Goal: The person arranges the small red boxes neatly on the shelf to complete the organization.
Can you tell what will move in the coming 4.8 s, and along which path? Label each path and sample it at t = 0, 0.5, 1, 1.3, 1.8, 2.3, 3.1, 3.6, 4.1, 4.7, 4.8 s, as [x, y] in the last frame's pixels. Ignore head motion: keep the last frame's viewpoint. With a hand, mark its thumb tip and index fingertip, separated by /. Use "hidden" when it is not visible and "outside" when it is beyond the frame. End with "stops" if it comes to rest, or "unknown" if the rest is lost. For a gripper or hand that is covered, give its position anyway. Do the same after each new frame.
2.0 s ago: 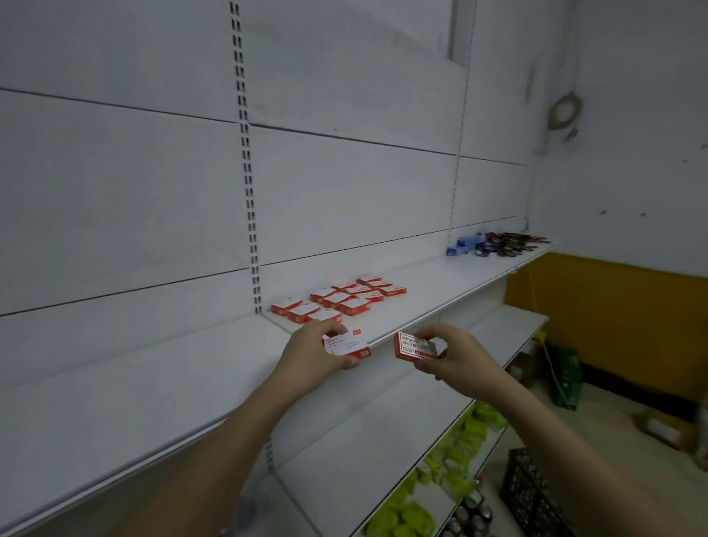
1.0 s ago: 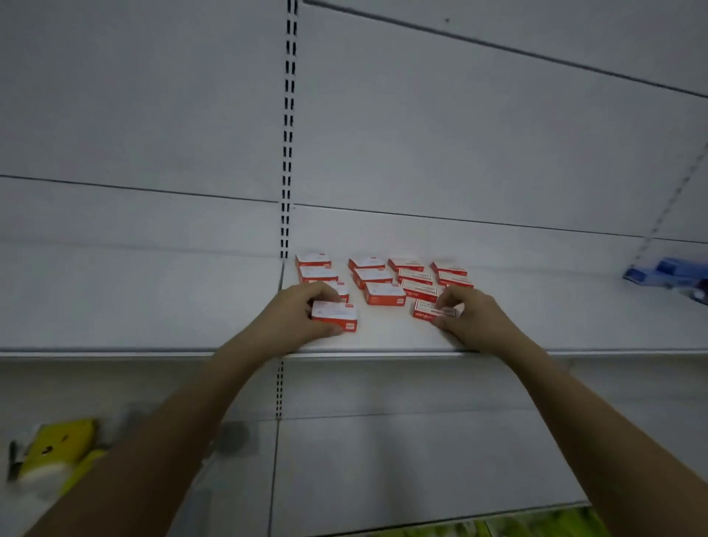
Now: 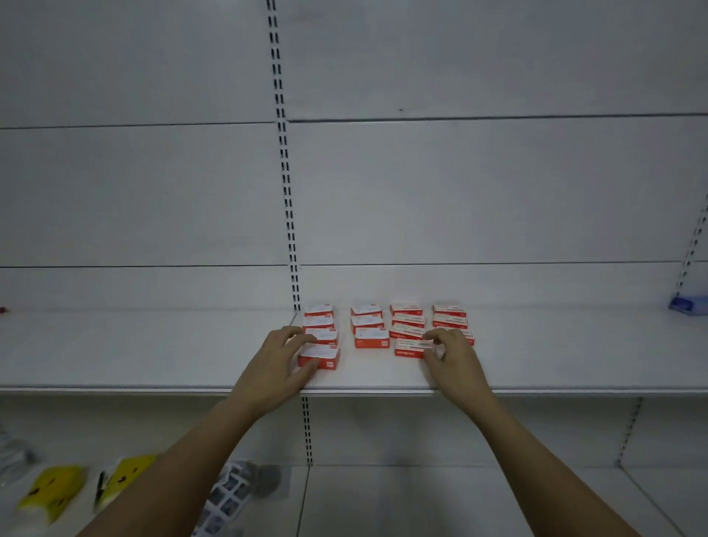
left hand: [319, 358]/[316, 338] [108, 382]/[105, 381] outside outside outside outside outside outside outside outside outside
right hand: [426, 347]/[422, 336] [169, 376]/[182, 377] outside outside outside outside outside outside outside outside outside

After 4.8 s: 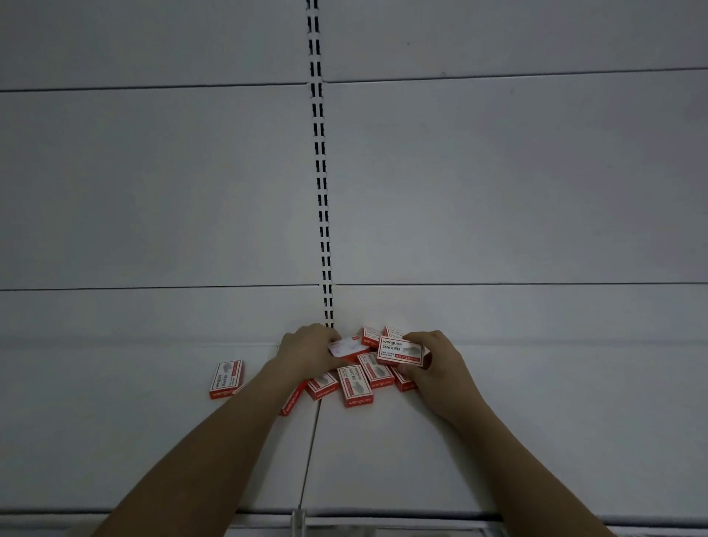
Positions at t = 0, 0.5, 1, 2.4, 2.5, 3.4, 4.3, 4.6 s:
red and white staple box: [402, 352] [397, 336] [434, 384] hidden hidden outside outside hidden
white-topped red box: [348, 348] [319, 345] [341, 381] hidden hidden outside outside outside
left hand: [355, 361]/[340, 341] [325, 360]/[312, 329] [343, 409]/[337, 353] unknown
right hand: [402, 362]/[405, 335] [398, 351]/[403, 324] [440, 413]/[442, 366] unknown

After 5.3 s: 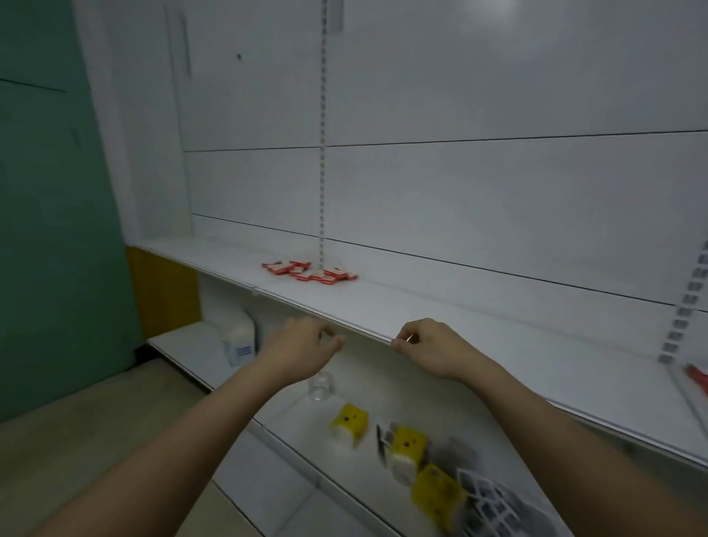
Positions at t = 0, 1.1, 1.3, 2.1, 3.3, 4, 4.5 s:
red and white staple box: hidden [283, 268] [283, 268] [272, 272] [280, 261] [294, 263] [294, 250]
left hand: [345, 335]/[336, 336] [257, 266]/[257, 264] [258, 265]/[264, 261] [267, 258]/[278, 256] [272, 260]/[273, 256] [270, 266]/[275, 260] [270, 257]/[275, 247]
right hand: [393, 340]/[396, 349] [293, 266]/[294, 268] [293, 265]/[293, 264] [274, 267]/[276, 265] [282, 266]/[283, 259] [293, 269]/[299, 259] [298, 258]/[300, 246]

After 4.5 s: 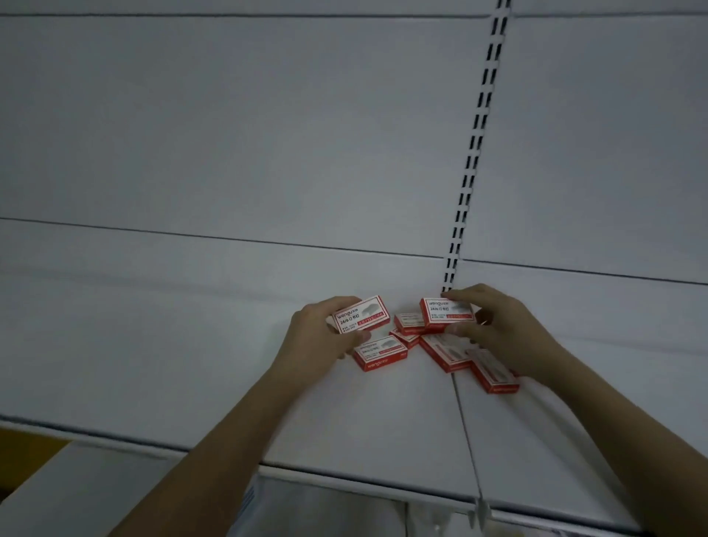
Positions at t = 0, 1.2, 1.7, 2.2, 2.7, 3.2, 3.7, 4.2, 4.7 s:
red and white staple box: [447, 312] hidden hidden hidden outside outside hidden hidden hidden

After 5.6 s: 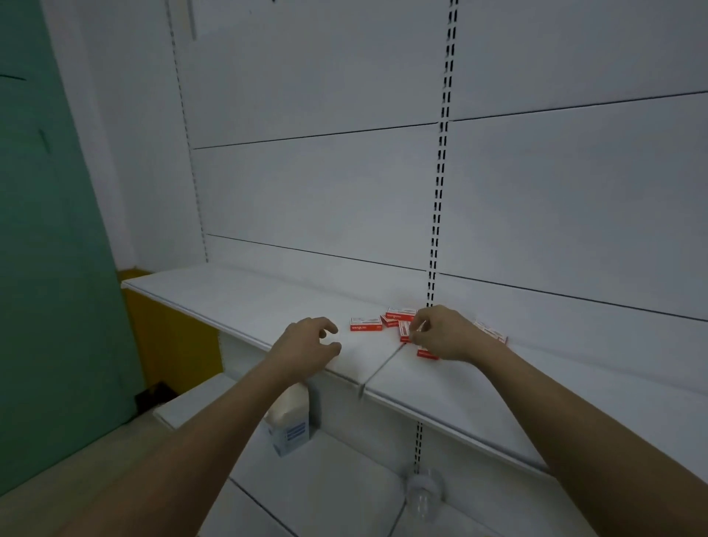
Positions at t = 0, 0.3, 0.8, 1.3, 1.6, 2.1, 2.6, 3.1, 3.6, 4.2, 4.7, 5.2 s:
red and white staple box: [366, 324] [366, 324] [366, 315] [357, 288] [360, 287] [373, 290] [543, 378] hidden hidden hidden hidden hidden
red and white staple box: [400, 314] [400, 314] [403, 313] [403, 297] [402, 293] [421, 292] outside hidden hidden hidden hidden hidden
left hand: [340, 343]/[336, 328] [349, 331]/[348, 313] [366, 323]/[370, 306] [357, 299]/[362, 278] [361, 294]/[364, 276] [373, 307]/[378, 283] [549, 404]/[556, 354] unknown
right hand: [411, 332]/[411, 332] [416, 316]/[413, 309] [400, 319]/[406, 305] [403, 307]/[406, 288] [403, 304]/[404, 282] [424, 304]/[425, 283] outside/[705, 405] unknown

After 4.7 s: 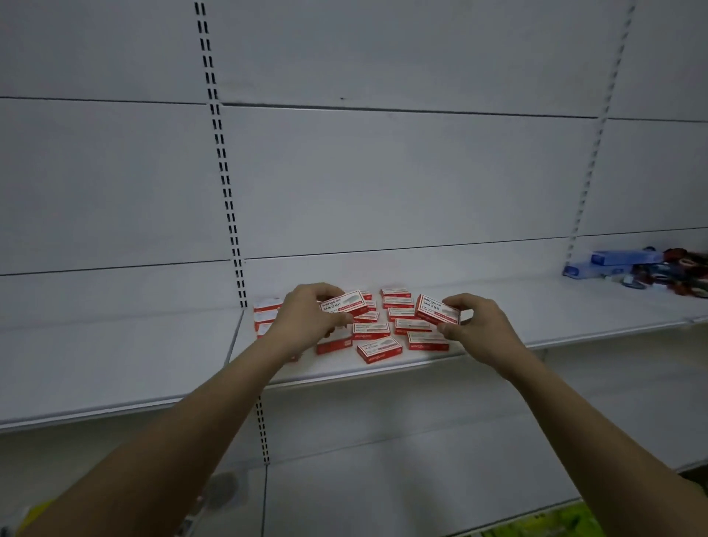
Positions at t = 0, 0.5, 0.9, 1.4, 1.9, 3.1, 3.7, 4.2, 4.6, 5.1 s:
red and white staple box: [344, 304] [369, 274] [364, 288] [365, 288] [365, 288] hidden hidden hidden hidden hidden
red and white staple box: [438, 311] [414, 281] [395, 286] [397, 287] [397, 287] hidden hidden hidden hidden hidden
left hand: [351, 315]/[344, 292] [372, 278]/[362, 266] [365, 293]/[357, 284] [371, 269]/[358, 267] [319, 311]/[298, 314] outside outside outside outside outside
right hand: [438, 325]/[442, 303] [416, 288]/[418, 273] [398, 291]/[402, 284] [408, 268]/[409, 268] [337, 300]/[337, 305] outside outside outside outside outside

